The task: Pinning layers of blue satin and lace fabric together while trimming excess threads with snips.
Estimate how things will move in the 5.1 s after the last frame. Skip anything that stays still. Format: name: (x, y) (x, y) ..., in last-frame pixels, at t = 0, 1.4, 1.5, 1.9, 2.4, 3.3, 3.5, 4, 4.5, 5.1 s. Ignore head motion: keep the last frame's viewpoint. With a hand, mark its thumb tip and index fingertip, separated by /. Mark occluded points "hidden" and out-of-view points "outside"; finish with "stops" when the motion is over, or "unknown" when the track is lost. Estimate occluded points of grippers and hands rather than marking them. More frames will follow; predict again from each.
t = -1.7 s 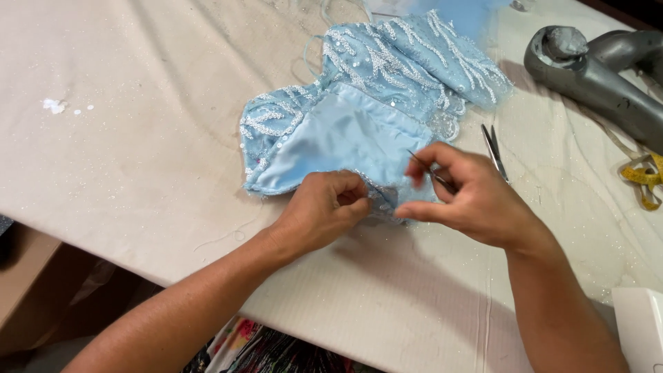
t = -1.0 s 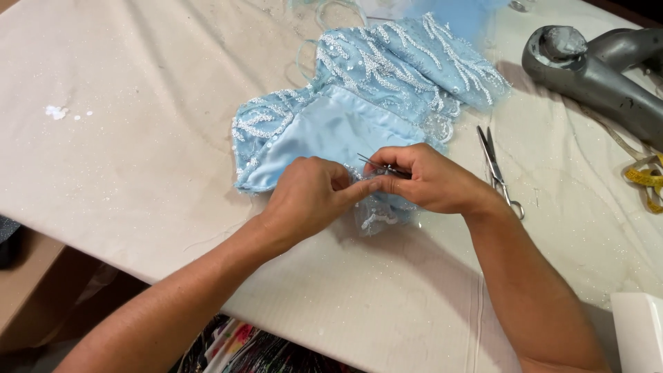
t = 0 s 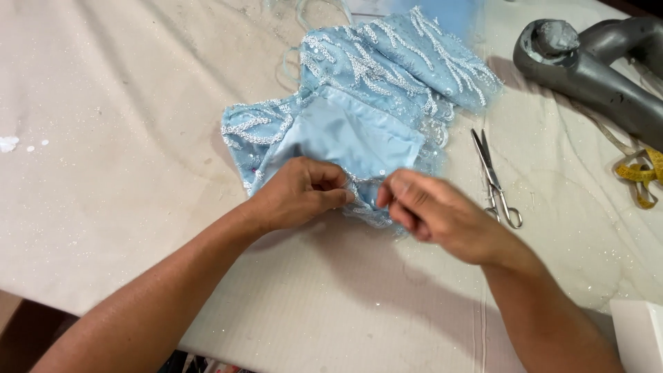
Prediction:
light blue satin and beaded lace bodice: (354, 114) (350, 115) (349, 114) (355, 116) (358, 115) (359, 113) (359, 113) (358, 114) (364, 112) (373, 113)
small black thread snips: (412, 208) (391, 209) (404, 205) (411, 182) (400, 166) (389, 196) (390, 196) (388, 197) (394, 161) (393, 167)
left hand: (353, 194)/(333, 206) (343, 197)/(344, 202) (347, 197)/(347, 201) (362, 200)/(359, 204) (334, 185)/(332, 195) (333, 184)/(332, 195) (334, 186)/(333, 196) (332, 185)/(330, 195) (340, 195)/(336, 205) (368, 196)/(335, 167)
right hand: (396, 188)/(380, 212) (370, 191)/(373, 217) (385, 188)/(382, 211) (379, 183)/(376, 182) (373, 167)/(372, 161) (378, 167)/(372, 202) (378, 169)/(372, 200) (373, 171)/(372, 198) (366, 173)/(363, 155) (369, 174)/(358, 170)

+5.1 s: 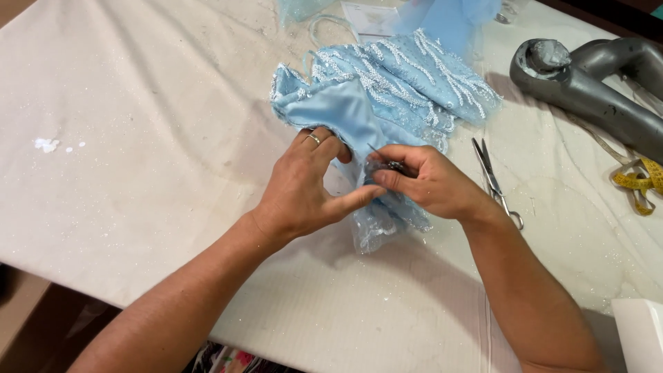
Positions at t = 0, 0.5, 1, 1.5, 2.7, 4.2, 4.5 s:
small black thread snips: (398, 167) (392, 171) (396, 167) (402, 208) (387, 199) stops
left hand: (375, 191)/(344, 166) (360, 188)/(342, 181) (350, 173)/(346, 176) (343, 176)/(342, 175) (350, 171)/(343, 172) stops
right hand: (375, 174)/(365, 170) (365, 180)/(358, 173) (368, 173)/(370, 174) (386, 181)/(375, 212) (370, 172)/(365, 203) (369, 176)/(367, 205) (372, 177)/(369, 206)

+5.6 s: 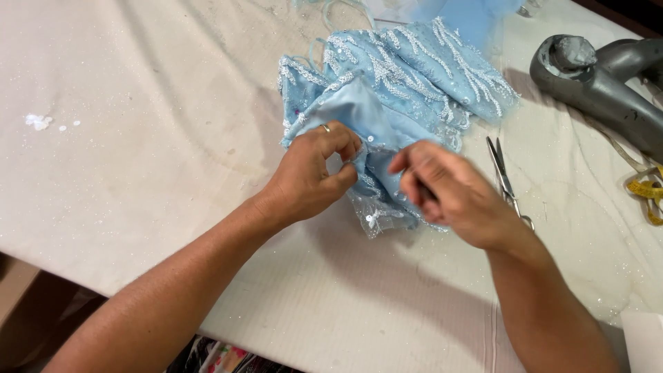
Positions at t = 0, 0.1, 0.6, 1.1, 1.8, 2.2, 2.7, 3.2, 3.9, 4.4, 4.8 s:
small black thread snips: (425, 190) (404, 192) (400, 190) (397, 186) (397, 189) (396, 190) (396, 190) (394, 190) (398, 189) (425, 148) (419, 147)
right hand: (421, 154)/(397, 174) (394, 161)/(375, 190) (386, 157)/(375, 190) (383, 156)/(375, 186) (381, 156)/(376, 187) (380, 155)/(372, 188) (380, 157)/(372, 188) (378, 158)/(370, 186) (382, 159)/(375, 188) (395, 148)/(402, 143) (388, 151)/(392, 148)

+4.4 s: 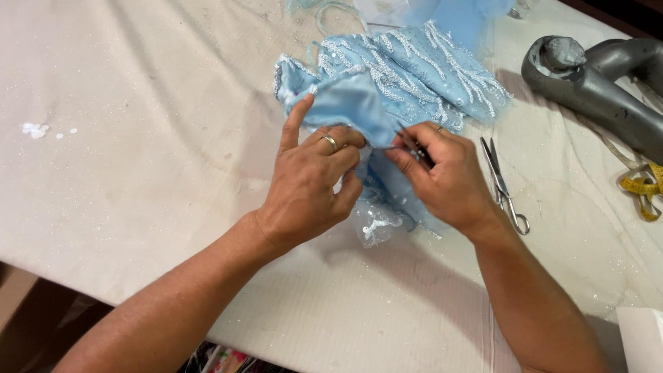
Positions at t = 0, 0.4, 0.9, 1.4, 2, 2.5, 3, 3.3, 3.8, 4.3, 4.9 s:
small black thread snips: (418, 151) (412, 150) (397, 195) (399, 188) (397, 185) (397, 189) (425, 151) (430, 145) (432, 182) (443, 149) (405, 199)
left hand: (351, 166)/(350, 173) (340, 171)/(344, 176) (340, 166)/(349, 169) (341, 168)/(349, 170) (341, 169)/(347, 170) (340, 168)/(346, 171) (340, 173)/(340, 183) (352, 173)/(340, 166) (351, 168)/(352, 178) (358, 170)/(347, 177) (363, 167)/(358, 166)
right hand: (388, 151)/(395, 147) (382, 155)/(386, 151) (385, 167)/(373, 191) (382, 159)/(375, 182) (380, 158)/(375, 180) (378, 161)/(374, 183) (391, 146)/(410, 138) (399, 149)/(406, 133) (403, 193)/(381, 163) (410, 149)/(407, 127) (384, 165)/(377, 196)

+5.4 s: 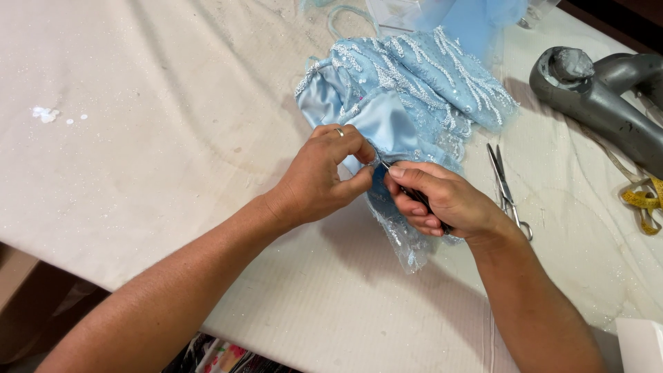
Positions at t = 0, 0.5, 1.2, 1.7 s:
small black thread snips: (415, 195) (417, 194) (432, 204) (424, 168)
right hand: (394, 169)/(392, 195) (394, 168)/(394, 194) (407, 178)/(399, 194) (405, 160)/(397, 146)

